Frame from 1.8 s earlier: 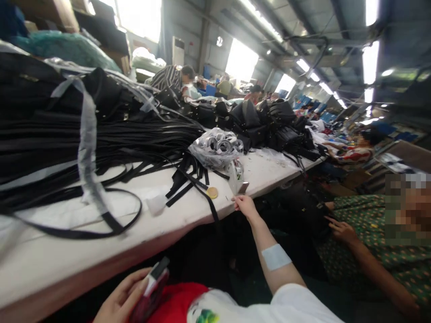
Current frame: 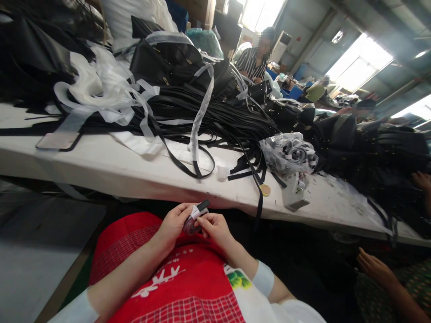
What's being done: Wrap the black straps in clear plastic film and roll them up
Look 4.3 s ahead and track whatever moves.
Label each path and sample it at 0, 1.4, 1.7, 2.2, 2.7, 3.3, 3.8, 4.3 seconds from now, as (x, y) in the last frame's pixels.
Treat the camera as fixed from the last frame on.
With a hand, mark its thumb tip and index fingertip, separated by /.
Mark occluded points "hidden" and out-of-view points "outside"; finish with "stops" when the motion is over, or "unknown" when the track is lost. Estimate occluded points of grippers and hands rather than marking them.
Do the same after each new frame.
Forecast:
coiled black strap in clear film: (195, 218) (199, 216) (195, 216) (191, 220) (197, 220) (199, 224) (203, 229) (202, 229)
left hand: (196, 206)/(198, 206) (201, 218)/(205, 206) (198, 210)/(199, 201) (195, 210)/(194, 203) (199, 221)/(202, 216) (201, 219)/(201, 216) (202, 224)/(204, 223) (203, 227)/(206, 219)
right hand: (198, 219)/(196, 227) (202, 212)/(205, 229) (199, 217)/(199, 227) (215, 216)/(211, 216) (205, 216)/(205, 212) (212, 211)/(218, 210) (208, 220)/(207, 213) (208, 222)/(206, 223)

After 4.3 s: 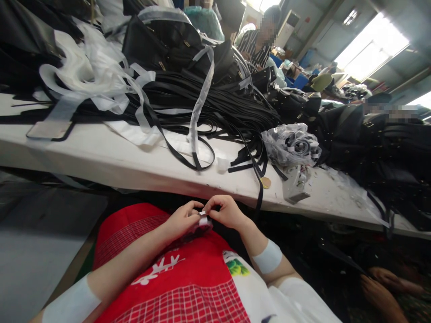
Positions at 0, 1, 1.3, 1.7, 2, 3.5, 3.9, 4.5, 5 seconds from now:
coiled black strap in clear film: (201, 221) (197, 209) (197, 214) (197, 212) (198, 210) (197, 206) (194, 215) (215, 192) (324, 132)
left hand: (202, 218)/(206, 211) (200, 211)/(199, 201) (201, 215)/(201, 203) (200, 212)/(206, 207) (199, 210)/(204, 203) (197, 203)/(198, 200) (195, 204)/(198, 204) unknown
right hand: (208, 213)/(206, 214) (212, 203)/(208, 207) (204, 205)/(198, 208) (204, 209)/(198, 212) (205, 213)/(200, 218) (198, 210)/(196, 219) (191, 214)/(190, 220) (211, 200)/(212, 198) (308, 138)/(316, 133)

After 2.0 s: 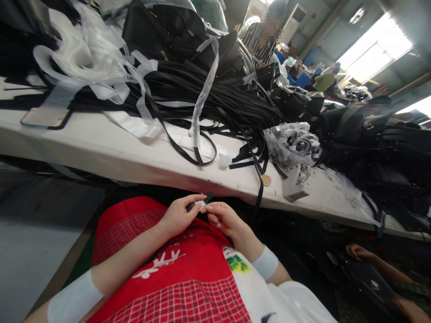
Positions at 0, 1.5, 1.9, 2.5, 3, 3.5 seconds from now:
coiled black strap in clear film: (200, 205) (199, 201) (197, 210) (217, 188) (328, 132) hidden
right hand: (207, 208)/(202, 213) (200, 205)/(197, 214) (194, 209)/(191, 215) (214, 196)/(214, 193) (311, 138)/(319, 133) (273, 128)/(280, 120)

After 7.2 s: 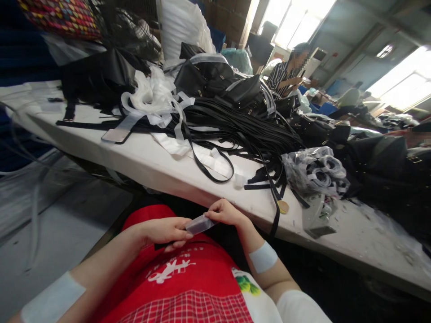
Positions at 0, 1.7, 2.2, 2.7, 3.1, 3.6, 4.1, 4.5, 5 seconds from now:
long black strap in clear film sleeve: (197, 225) (208, 194) (220, 196) (205, 200) (202, 210) (204, 212) (178, 172) (157, 163) (203, 204)
left hand: (194, 237)/(191, 237) (195, 189)/(201, 181) unknown

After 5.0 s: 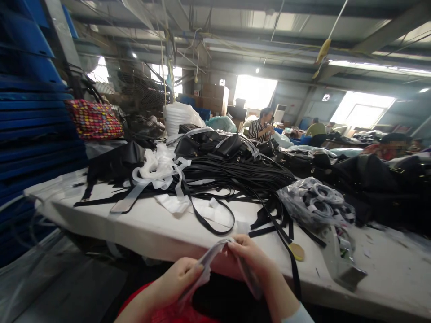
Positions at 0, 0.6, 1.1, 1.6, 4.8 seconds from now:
long black strap in clear film sleeve: (205, 263) (180, 234) (207, 255) (207, 285) hidden
left hand: (204, 263)/(202, 289) (172, 221)/(182, 219) (215, 268)/(213, 265) (209, 258)/(216, 288) unknown
right hand: (227, 246)/(224, 256) (204, 287)/(202, 290) (222, 258)/(216, 276) (218, 264)/(215, 262) (296, 204)/(298, 203)

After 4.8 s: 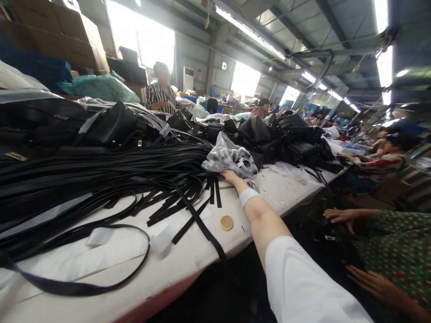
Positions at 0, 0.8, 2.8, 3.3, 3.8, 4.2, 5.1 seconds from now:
right hand: (218, 177)/(220, 175) (206, 204)/(207, 203) unknown

